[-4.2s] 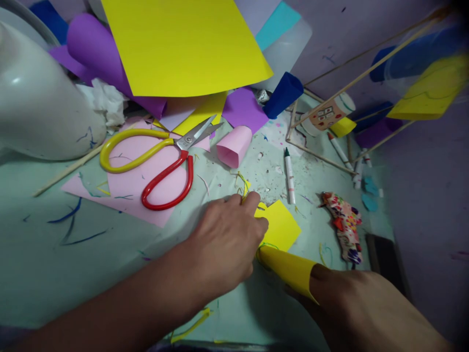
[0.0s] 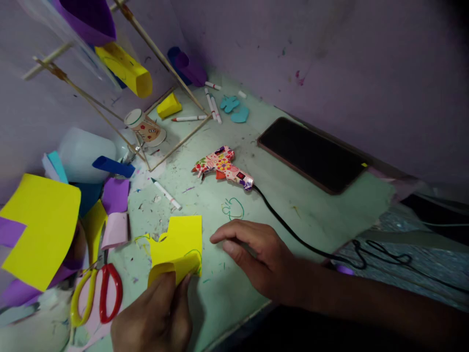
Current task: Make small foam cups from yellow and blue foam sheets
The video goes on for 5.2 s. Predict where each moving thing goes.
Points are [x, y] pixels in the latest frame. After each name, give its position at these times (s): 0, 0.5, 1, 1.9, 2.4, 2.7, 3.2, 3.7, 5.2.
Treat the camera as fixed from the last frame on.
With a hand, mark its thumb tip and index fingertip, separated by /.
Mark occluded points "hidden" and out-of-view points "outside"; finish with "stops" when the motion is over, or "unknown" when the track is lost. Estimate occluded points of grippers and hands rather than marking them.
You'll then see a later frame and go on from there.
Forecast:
rolled yellow foam cup: [174, 271] [182, 272] [178, 275] [185, 288] [148, 225] [157, 235] [148, 223] [140, 242] [128, 242]
small notched yellow foam sheet: [180, 239] [180, 239] [180, 239] [146, 257] [150, 258] [155, 263] [146, 257] [156, 262] [152, 255]
floral patterned glue gun: [221, 164] [221, 164] [221, 164] [221, 164] [221, 164] [221, 164] [221, 164] [221, 164] [207, 187]
left hand: [186, 284]/[178, 300] [189, 280]/[175, 273] [116, 290]/[117, 280] [115, 277]/[118, 274] [147, 262]/[146, 254] [149, 260]/[148, 254] [133, 261]/[132, 248] [144, 279]/[148, 271] [127, 278]/[130, 272]
right hand: [228, 243]/[211, 245] [225, 244]/[212, 244] [216, 239]/[211, 220] [176, 226]/[177, 223] [151, 277]/[151, 231] [152, 245]/[173, 256] [142, 256]/[158, 261] [136, 279]/[155, 282] [212, 201]/[221, 197]

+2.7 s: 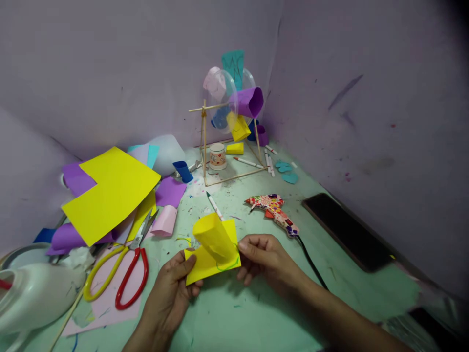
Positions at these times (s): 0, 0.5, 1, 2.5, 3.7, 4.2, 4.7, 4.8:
rolled yellow foam cup: [215, 238] [216, 224] [208, 236] [195, 232] [206, 233] [212, 233] [196, 232] [191, 233]
small notched yellow foam sheet: [207, 261] [205, 252] [218, 259] [211, 252] [213, 259] [212, 260] [211, 251] [208, 252]
floral patterned glue gun: [272, 209] [272, 209] [272, 209] [258, 217] [265, 244] [265, 251] [269, 237] [270, 219]
left hand: [202, 257]/[198, 251] [193, 250]/[183, 239] [202, 270]/[212, 264] [190, 262]/[199, 258] [193, 265]/[203, 258] [192, 266]/[202, 258] [194, 265]/[199, 261] [194, 264]/[198, 261]
right hand: [238, 242]/[236, 260] [235, 246]/[236, 257] [230, 261]/[230, 273] [268, 230]/[271, 230] [273, 262]/[266, 260] [274, 265]/[254, 248] [273, 255]/[270, 250] [271, 245]/[260, 238]

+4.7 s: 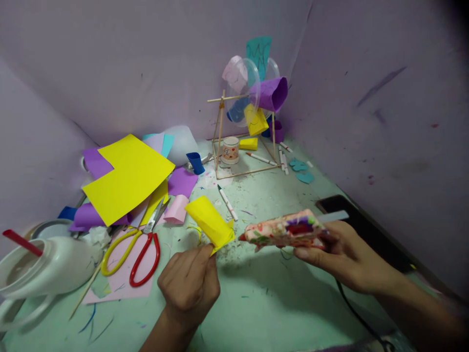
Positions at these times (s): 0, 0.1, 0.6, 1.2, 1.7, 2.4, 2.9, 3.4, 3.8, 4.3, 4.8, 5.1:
rolled yellow foam cup: [209, 221] [204, 221] [218, 231] [208, 253] [194, 257] [209, 254] stops
small notched yellow foam sheet: [223, 241] [220, 241] [240, 237] [224, 231] [224, 243] [228, 233] stops
floral patterned glue gun: [284, 232] [287, 214] [269, 212] [261, 212] [249, 223] [289, 265] [287, 266] [288, 264] [290, 262] [291, 257] [290, 258] [291, 261]
left hand: [207, 252]/[212, 249] [207, 251]/[211, 248] [225, 262]/[231, 256] [224, 257]/[205, 233] [213, 258]/[206, 236] [231, 259]/[220, 241] [232, 260]/[223, 244] stops
right hand: [290, 249]/[286, 244] [290, 239]/[275, 231] [245, 249]/[255, 225] [240, 243]/[248, 221] [231, 261]/[235, 227] [308, 288]/[283, 261] [311, 289]/[284, 258] [309, 288]/[278, 263] [305, 284]/[279, 264] [305, 278]/[292, 276] [304, 276]/[300, 284] [306, 281]/[297, 284]

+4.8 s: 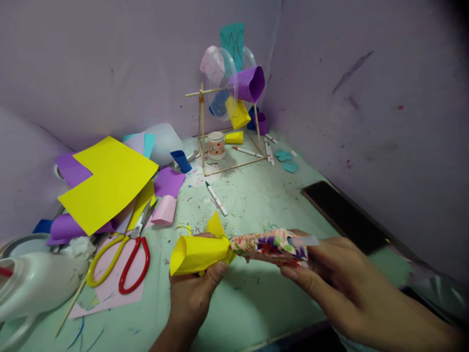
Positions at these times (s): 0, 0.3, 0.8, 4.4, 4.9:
rolled yellow foam cup: [199, 254] [198, 253] [199, 252] [237, 298] [238, 292]
small notched yellow foam sheet: [216, 228] [216, 227] [216, 227] [231, 245] [233, 247]
floral patterned glue gun: [270, 247] [270, 251] [265, 262] [277, 213] [277, 213]
right hand: [285, 263]/[282, 272] [287, 267]/[278, 271] [282, 279]/[266, 280] [247, 253]/[233, 280] [247, 255]/[231, 285]

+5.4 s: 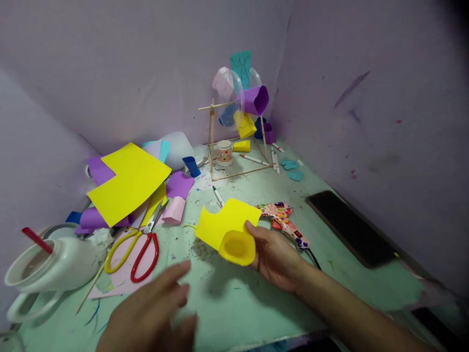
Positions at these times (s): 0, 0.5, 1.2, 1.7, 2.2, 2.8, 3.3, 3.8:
rolled yellow foam cup: [237, 247] [225, 247] [223, 261] [203, 286] [197, 291] [198, 275] [187, 274] [192, 262]
small notched yellow foam sheet: [226, 222] [202, 232] [198, 241] [186, 255] [187, 258] [186, 246] [186, 242] [187, 234]
left hand: [200, 299]/[199, 291] [202, 243]/[201, 254] [204, 246]/[208, 263] [189, 240]/[204, 223] [190, 243]/[208, 226] [178, 235]/[189, 222] unknown
right hand: [240, 222]/[225, 224] [221, 228]/[206, 232] [222, 272]/[204, 246] [193, 303]/[188, 293] [185, 305]/[189, 303] [200, 280]/[198, 283] [189, 299]/[194, 292] [184, 296]/[186, 273]

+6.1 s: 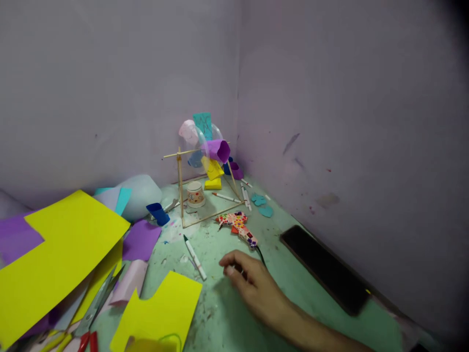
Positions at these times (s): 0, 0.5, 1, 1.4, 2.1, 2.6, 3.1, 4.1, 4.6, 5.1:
rolled yellow foam cup: hidden [193, 345] [199, 338] [214, 316] [228, 287] [237, 273] [239, 268] [222, 249] [249, 270] [247, 288]
small notched yellow foam sheet: hidden [167, 312] [162, 317] [183, 289] [195, 264] [209, 244] [215, 233] [205, 257] [211, 246] [214, 254]
red and yellow handled scissors: [82, 330] [82, 330] [82, 330] [82, 330] outside outside [189, 311] [171, 318] [183, 328] [180, 325]
right hand: [229, 267]/[222, 265] [210, 347]/[195, 290] [213, 344]/[197, 299] [232, 315]/[214, 278] [257, 276]/[224, 255] [270, 266]/[233, 245] [277, 276]/[239, 248] [224, 259]/[220, 260] [237, 262]/[239, 253] [236, 270]/[234, 265]

